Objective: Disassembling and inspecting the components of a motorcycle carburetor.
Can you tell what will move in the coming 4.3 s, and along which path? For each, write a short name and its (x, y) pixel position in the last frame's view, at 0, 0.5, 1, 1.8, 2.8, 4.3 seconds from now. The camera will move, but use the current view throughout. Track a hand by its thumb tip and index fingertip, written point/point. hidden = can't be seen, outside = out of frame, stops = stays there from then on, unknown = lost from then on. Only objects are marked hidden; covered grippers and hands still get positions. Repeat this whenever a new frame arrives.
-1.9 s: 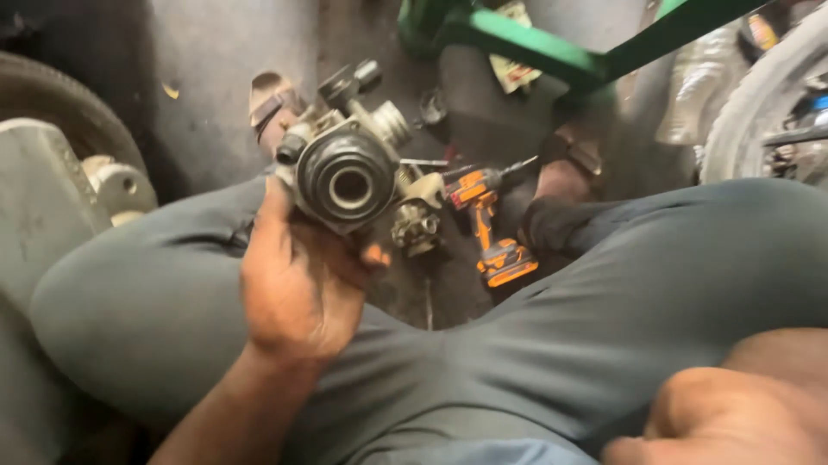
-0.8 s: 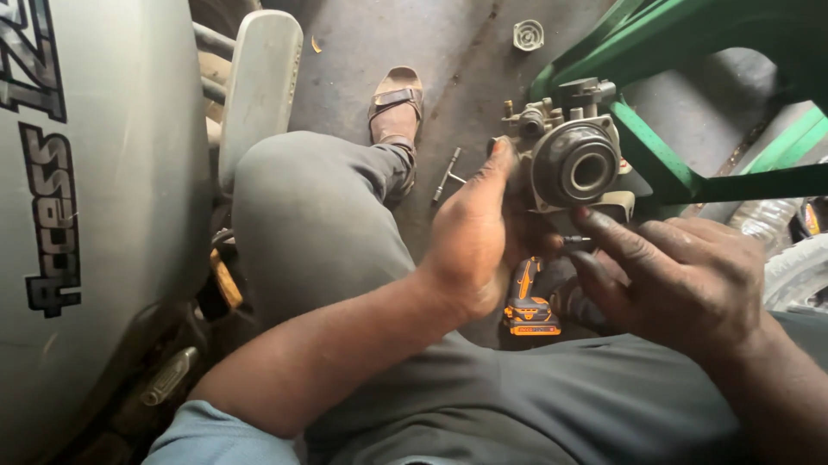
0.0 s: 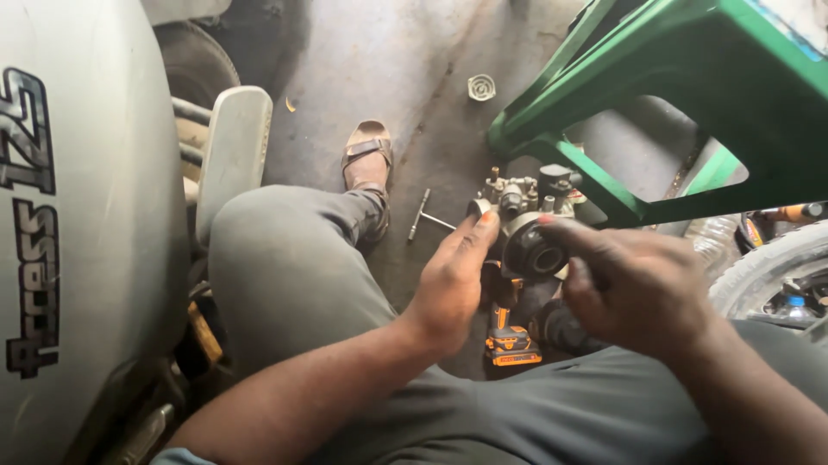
metal carburetor body with black diaphragm: (530, 226) (517, 215) (504, 202) (500, 201) (547, 265) (531, 238)
left hand: (486, 216)/(523, 212) (465, 202)/(506, 206) (453, 194)/(496, 194) (447, 196)/(490, 198) (508, 242)/(545, 247) (486, 223)/(521, 221)
right hand: (578, 255)/(557, 212) (591, 255)/(571, 216) (582, 262)/(562, 226) (581, 255)/(550, 225) (609, 365)/(598, 354) (587, 403)/(612, 372)

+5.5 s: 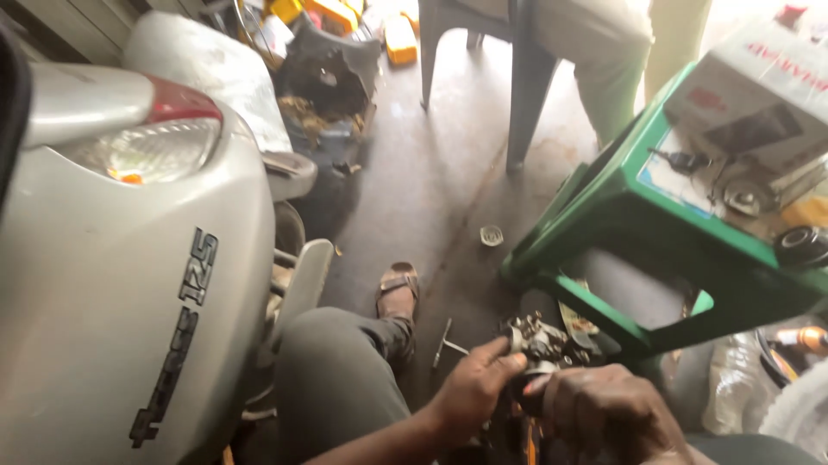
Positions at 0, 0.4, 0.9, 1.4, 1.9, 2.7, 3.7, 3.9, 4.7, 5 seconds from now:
metal carburetor body with black diaphragm: (540, 355) (552, 365) (546, 349) (516, 314) (520, 321) (528, 333) (507, 314) (496, 306) (522, 333) (521, 331)
left hand: (521, 357)/(539, 361) (536, 379)/(546, 381) (518, 353)/(535, 351) (492, 324)/(510, 306) (497, 331)/(514, 312) (518, 356)/(523, 336) (469, 315)/(490, 312) (467, 309)/(489, 309) (481, 332)/(510, 312) (482, 330)/(511, 320)
right hand: (622, 457)/(604, 448) outside (722, 442)/(625, 438) (600, 409)/(566, 393) (684, 390)/(618, 369) (573, 414)/(536, 392) (554, 387)/(545, 382) (537, 407)/(529, 393) (541, 426)/(547, 405) (549, 436)/(559, 419)

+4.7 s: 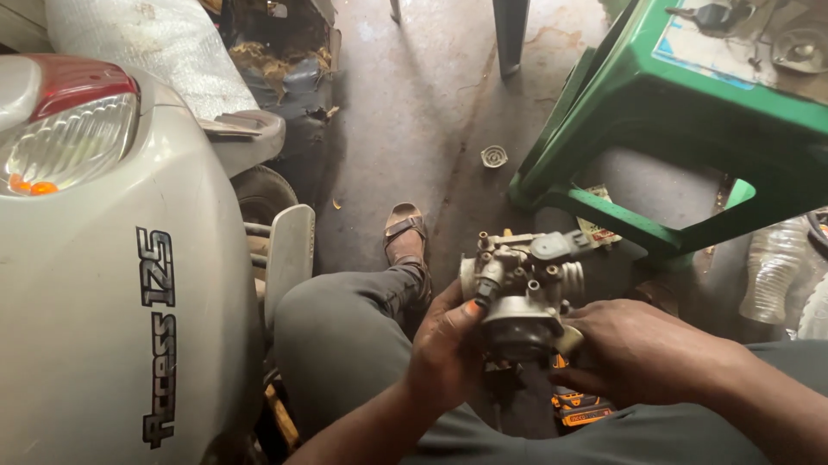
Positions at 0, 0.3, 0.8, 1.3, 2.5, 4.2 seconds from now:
metal carburetor body with black diaphragm: (523, 294) (522, 290) (481, 255) (476, 252) (487, 250) (423, 221)
left hand: (473, 303)/(506, 270) (475, 297)/(510, 276) (439, 259)/(467, 250) (439, 259)/(461, 251) (446, 258)/(474, 253) (398, 236)/(414, 224)
right hand: (557, 383)/(562, 357) (567, 392)/(577, 369) (579, 345)/(572, 335) (563, 310)/(558, 295) (564, 288)/(560, 272) unknown

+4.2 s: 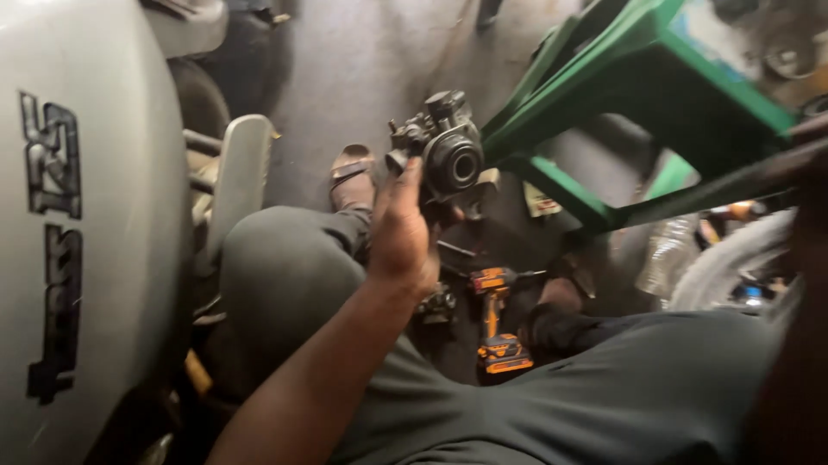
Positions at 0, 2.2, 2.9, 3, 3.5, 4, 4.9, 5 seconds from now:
metal carburetor body with black diaphragm: (442, 150) (382, 122) (456, 180) (460, 182) (479, 195) (483, 201) (474, 200) (475, 201)
long coil spring: hidden (636, 350) (543, 259) (567, 244) (582, 228) (580, 236) (565, 229) (559, 223)
left hand: (411, 163)/(430, 152) (360, 131)/(373, 128) (428, 187)/(446, 180) (431, 188)/(449, 182) (450, 202)/(475, 203) (455, 206)/(472, 204) stops

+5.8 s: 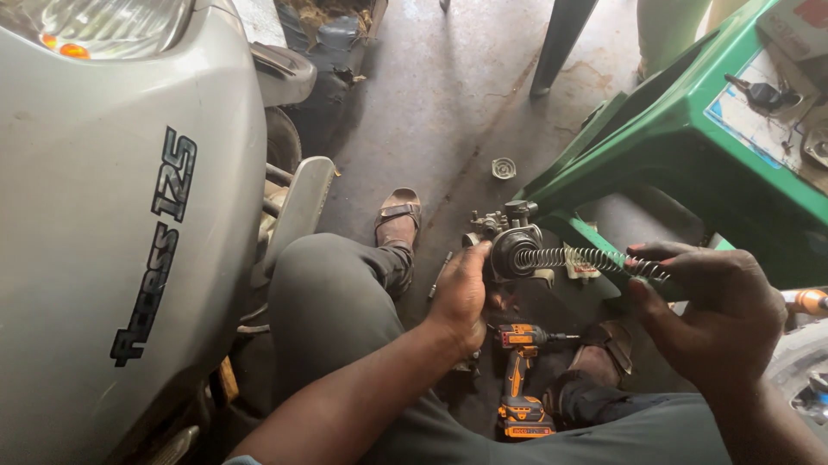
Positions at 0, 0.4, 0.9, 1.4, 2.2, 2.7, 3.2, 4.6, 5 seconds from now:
metal carburetor body with black diaphragm: (510, 243) (510, 244) (510, 244) (509, 240) (501, 236) (507, 233) (515, 235) (501, 212) (501, 210)
long coil spring: (591, 261) (572, 288) (574, 283) (566, 283) (533, 285) (546, 283) (557, 285) (559, 255) (556, 249)
round metal carburetor cap: (819, 145) (819, 145) (819, 145) (819, 145) outside (792, 214) (699, 291) (618, 297) (600, 292)
left hand: (484, 245)/(500, 246) (484, 244)/(500, 245) (483, 244)/(505, 245) (481, 239)/(505, 247) (470, 239)/(490, 242) (474, 234)/(496, 237) (484, 238)/(508, 243) (474, 216)/(493, 215) (473, 215)/(493, 216)
right hand: (638, 286)/(673, 272) (585, 319)/(611, 284) (572, 307)/(592, 263) (574, 307)/(582, 242) (815, 165)/(826, 165) (817, 214)/(791, 201) (741, 270)/(666, 249) (608, 343)/(650, 262) (575, 332)/(632, 262)

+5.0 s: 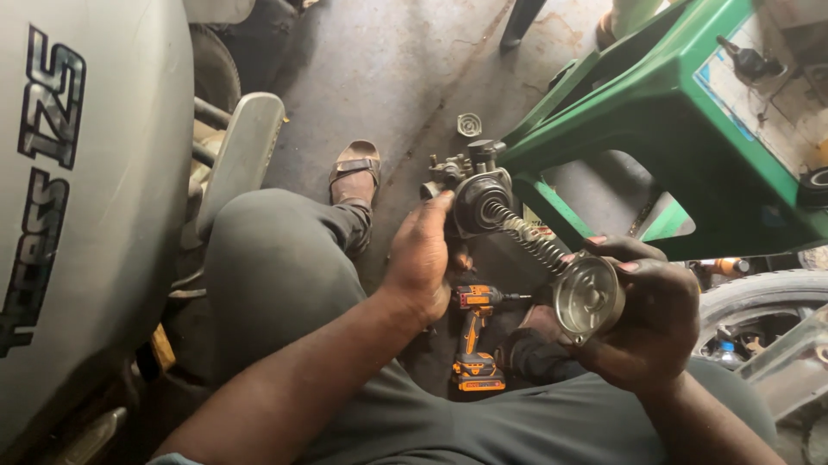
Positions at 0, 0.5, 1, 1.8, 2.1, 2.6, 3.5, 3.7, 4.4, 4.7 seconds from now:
metal carburetor body with black diaphragm: (475, 192) (469, 194) (475, 202) (477, 207) (475, 209) (474, 212) (480, 210) (480, 210) (481, 217) (485, 217)
round metal carburetor cap: (587, 297) (560, 277) (552, 281) (545, 283) (568, 260) (549, 277) (559, 262) (559, 262) (557, 254) (544, 256)
left hand: (443, 195)/(465, 198) (443, 197)/(464, 195) (453, 204)/(472, 199) (459, 212)/(474, 206) (459, 211)/(474, 205) (460, 213)/(471, 209) (469, 208)/(477, 212) (470, 208)/(477, 212) (474, 213)/(480, 212) (477, 212)/(482, 217)
right hand: (552, 336)/(622, 264) (546, 306)/(610, 247) (528, 293)/(572, 249) (529, 288)/(562, 251) (552, 288)/(601, 230) (536, 290)/(575, 239) (551, 288)/(595, 224) (550, 288)/(593, 226) (547, 282)/(587, 216) (541, 282)/(566, 216)

